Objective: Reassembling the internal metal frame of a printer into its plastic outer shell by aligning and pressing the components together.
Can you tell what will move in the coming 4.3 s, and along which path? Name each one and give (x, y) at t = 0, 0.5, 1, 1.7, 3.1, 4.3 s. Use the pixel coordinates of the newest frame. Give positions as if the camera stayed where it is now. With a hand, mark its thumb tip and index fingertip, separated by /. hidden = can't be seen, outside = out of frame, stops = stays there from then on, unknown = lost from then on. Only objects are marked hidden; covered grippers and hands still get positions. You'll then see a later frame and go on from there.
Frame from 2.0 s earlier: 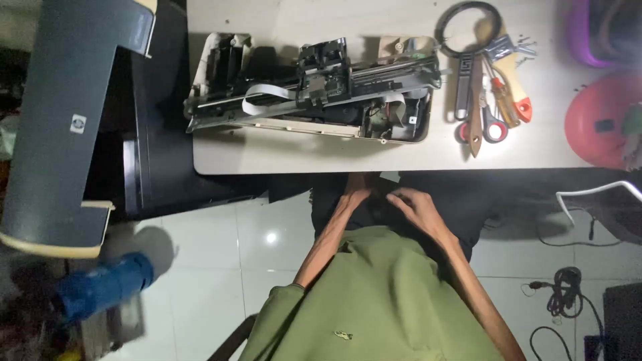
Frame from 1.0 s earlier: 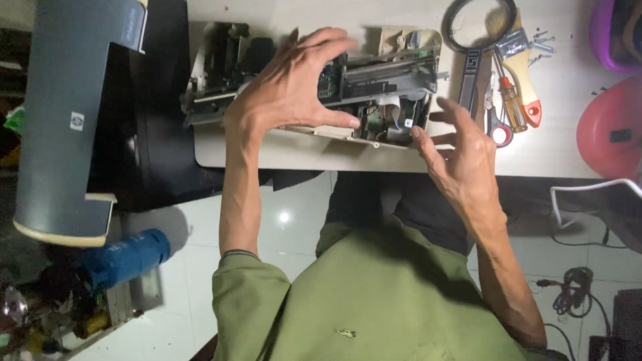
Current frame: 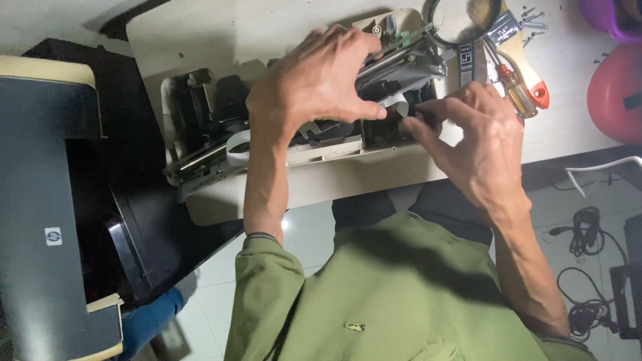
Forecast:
left hand: (379, 110)/(370, 57) (370, 128)/(368, 59) (375, 117)/(373, 58) (372, 123)/(368, 75) (376, 128)/(365, 69) (382, 134)/(373, 74)
right hand: (405, 123)/(423, 108) (405, 114)/(410, 106) (397, 130)/(404, 102) (408, 127)/(416, 119) (381, 128)/(392, 127) (425, 137)/(384, 120)

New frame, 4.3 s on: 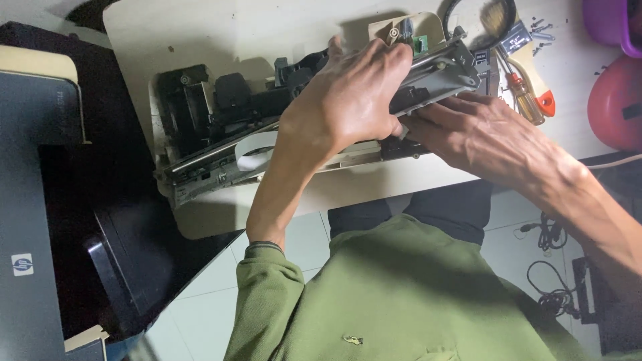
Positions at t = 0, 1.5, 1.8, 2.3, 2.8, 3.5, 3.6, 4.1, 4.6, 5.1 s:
metal printer frame with carriage: (323, 122) (333, 116) (333, 115) (338, 127) (334, 120) (341, 121) (341, 118) (349, 116) (348, 118) (365, 134)
beige plastic printer base shell: (307, 136) (321, 130) (318, 128) (322, 135) (319, 138) (321, 133) (321, 133) (321, 133) (321, 133) (328, 140)
left hand: (402, 138)/(395, 75) (266, 54)/(223, 92) (302, 124)/(260, 153) (353, 172)/(287, 49) (356, 142)/(308, 31) (349, 155)/(296, 36) (349, 156)/(298, 30) (356, 151)/(311, 31) (355, 154)/(312, 31) (374, 184)/(334, 50)
right hand: (443, 142)/(402, 123) (410, 108)/(410, 105) (413, 86)/(407, 81) (416, 78)/(414, 78) (415, 92)/(422, 90) (415, 86)/(424, 93) (409, 85)/(423, 86) (416, 100)/(420, 92) (406, 95)/(408, 81) (422, 96)/(432, 90)

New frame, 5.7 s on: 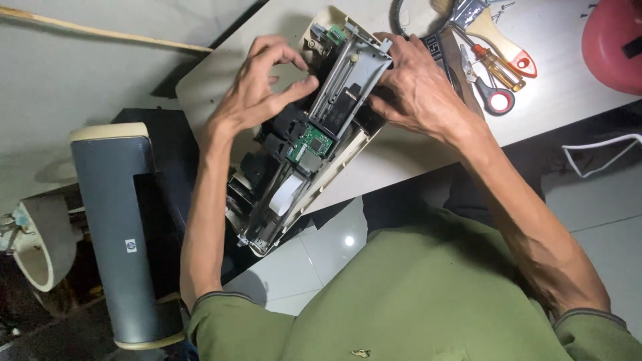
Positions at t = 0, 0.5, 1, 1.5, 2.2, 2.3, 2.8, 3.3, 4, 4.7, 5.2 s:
metal printer frame with carriage: (313, 143) (309, 140) (323, 155) (324, 157) (322, 158) (323, 158) (329, 162) (318, 173) (319, 176) (324, 177) (327, 178)
beige plastic printer base shell: (308, 147) (303, 144) (313, 152) (315, 154) (315, 154) (315, 154) (315, 155) (305, 168) stops
left hand: (312, 90)/(301, 73) (338, 86)/(316, 3) (354, 93)/(316, 4) (355, 95)/(318, 7) (355, 94)/(318, 4) (356, 95)/(317, 5) (357, 99)/(318, 7) (332, 108)/(280, 28) (332, 110)/(283, 31) (335, 111)/(286, 31) (339, 112)/(289, 30)
right hand: (373, 100)/(375, 83) (371, 98)/(370, 76) (377, 122)/(378, 89) (376, 110)/(392, 100) (392, 98)/(398, 110) (380, 116)/(395, 110) (382, 113)/(390, 109) (369, 113)/(368, 106) (384, 115)/(383, 135) (377, 109)/(368, 131) (368, 124)/(364, 123)

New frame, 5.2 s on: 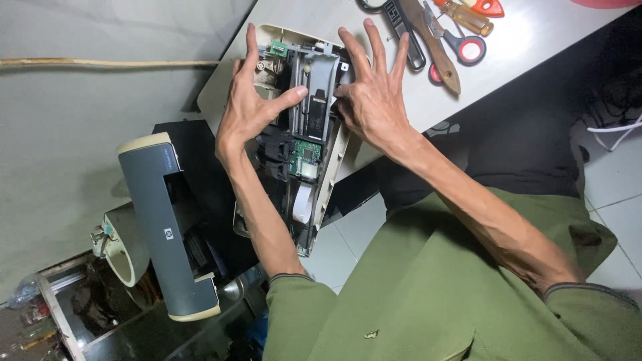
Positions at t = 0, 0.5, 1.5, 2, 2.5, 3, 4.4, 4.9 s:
right hand: (343, 98)/(339, 98) (341, 90)/(337, 97) (342, 97)/(335, 98) (343, 99)/(340, 94) (337, 97)/(338, 87) (342, 97)/(355, 99) (344, 82)/(351, 105) (350, 88)/(349, 104)

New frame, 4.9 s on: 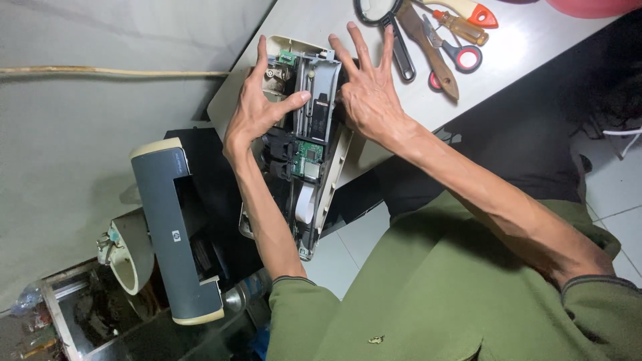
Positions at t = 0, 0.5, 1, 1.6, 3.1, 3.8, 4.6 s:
metal printer frame with carriage: (308, 153) (307, 153) (294, 147) (293, 149) (285, 156) (287, 156) (294, 152)
left hand: (307, 94)/(260, 34) (305, 93)/(258, 37) (290, 87)/(262, 38) (294, 89)/(264, 36) (317, 130)/(288, 119) (314, 122)/(287, 124) (319, 119)/(293, 97)
right hand: (355, 95)/(354, 110) (347, 89)/(353, 110) (345, 100)/(347, 100) (327, 107)/(330, 105) (354, 104)/(358, 97) (355, 104)/(356, 102) (350, 110)/(357, 107)

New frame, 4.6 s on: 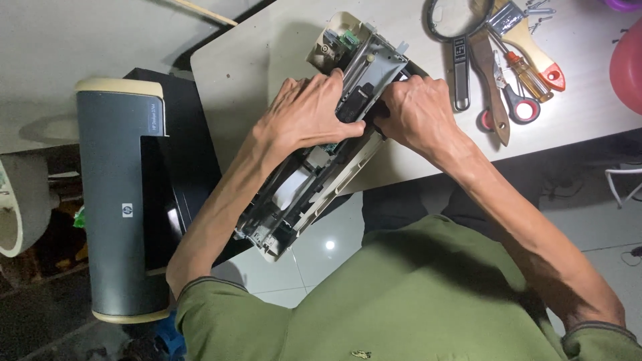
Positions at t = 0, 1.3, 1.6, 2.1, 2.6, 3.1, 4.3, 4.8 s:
metal printer frame with carriage: (323, 148) (350, 165) (351, 164) (348, 166) (350, 168) (354, 168) (360, 176) (360, 178)
left hand: (371, 123)/(336, 85) (394, 145)/(348, 97) (388, 144)/(355, 125) (385, 146)/(354, 127) (388, 148)/(361, 130) (387, 147)/(356, 131) (395, 155)/(365, 139) (394, 157)/(368, 141)
right hand: (388, 119)/(397, 119) (391, 132)/(393, 128) (400, 91)/(402, 117) (420, 99)/(410, 124) (395, 114)/(421, 120) (404, 104)/(418, 118) (390, 115)/(391, 111) (383, 118)/(388, 111)

